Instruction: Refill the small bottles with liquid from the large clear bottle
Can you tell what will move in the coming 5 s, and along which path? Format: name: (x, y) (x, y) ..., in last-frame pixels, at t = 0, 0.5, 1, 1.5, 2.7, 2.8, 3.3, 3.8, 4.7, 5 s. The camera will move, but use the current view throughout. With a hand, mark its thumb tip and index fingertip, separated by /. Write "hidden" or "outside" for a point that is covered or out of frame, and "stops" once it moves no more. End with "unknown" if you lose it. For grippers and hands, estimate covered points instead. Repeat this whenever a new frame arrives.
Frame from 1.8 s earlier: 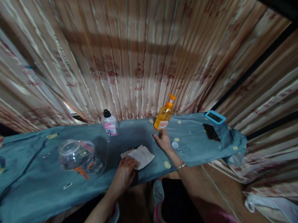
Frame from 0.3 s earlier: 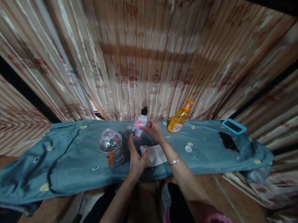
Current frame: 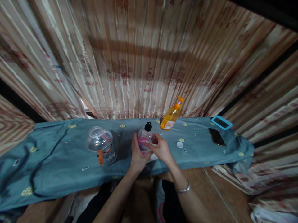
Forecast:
small clear bottle with pink label: (145, 140) (147, 144) (144, 145) (145, 146) (145, 145) (145, 145) (144, 146) (146, 149) stops
small black bottle cap: (148, 127) (151, 133) (146, 135) (148, 136) (168, 128) (168, 131) (166, 144) stops
large clear bottle with silver and orange label: (102, 147) (102, 147) (102, 147) (102, 147) (102, 147) (102, 147) (102, 147) (102, 147) (135, 187) (172, 188)
left hand: (149, 149)/(135, 133) (151, 150)/(142, 136) (149, 152)/(142, 138) (149, 153)/(142, 138) (150, 154)/(141, 137) (150, 154)/(139, 136) (149, 154)/(137, 136) (110, 167)/(72, 156) (139, 205)/(128, 184) (189, 220)/(174, 188)
right hand: (144, 143)/(149, 139) (145, 137)/(149, 133) (143, 141)/(146, 130) (146, 142)/(150, 130) (163, 130)/(162, 128) (164, 132)/(164, 131) (163, 146)/(165, 140) (167, 143)/(171, 137) (172, 204)/(152, 191) (195, 207)/(174, 198)

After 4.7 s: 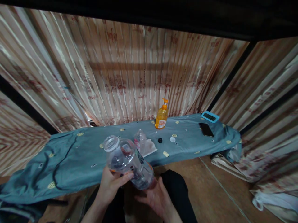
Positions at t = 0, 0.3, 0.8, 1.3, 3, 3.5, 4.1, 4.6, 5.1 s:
large clear bottle with silver and orange label: (130, 164) (158, 164) (165, 158) (169, 156) hidden hidden (180, 157) stops
left hand: (132, 171)/(127, 164) (163, 174)/(158, 162) (157, 160)/(156, 142) (145, 145)/(138, 130) (150, 144)/(142, 132) stops
right hand: (160, 177)/(146, 172) (176, 176)/(162, 173) (183, 170)/(169, 166) (182, 167)/(175, 162) unknown

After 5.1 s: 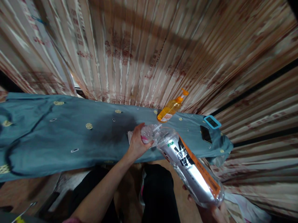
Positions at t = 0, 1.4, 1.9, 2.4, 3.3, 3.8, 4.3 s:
left hand: (151, 140)/(144, 124) (151, 141)/(145, 126) (152, 142)/(145, 126) (151, 136)/(145, 124) (149, 132)/(148, 127) (151, 131)/(150, 128) (151, 129)/(150, 127)

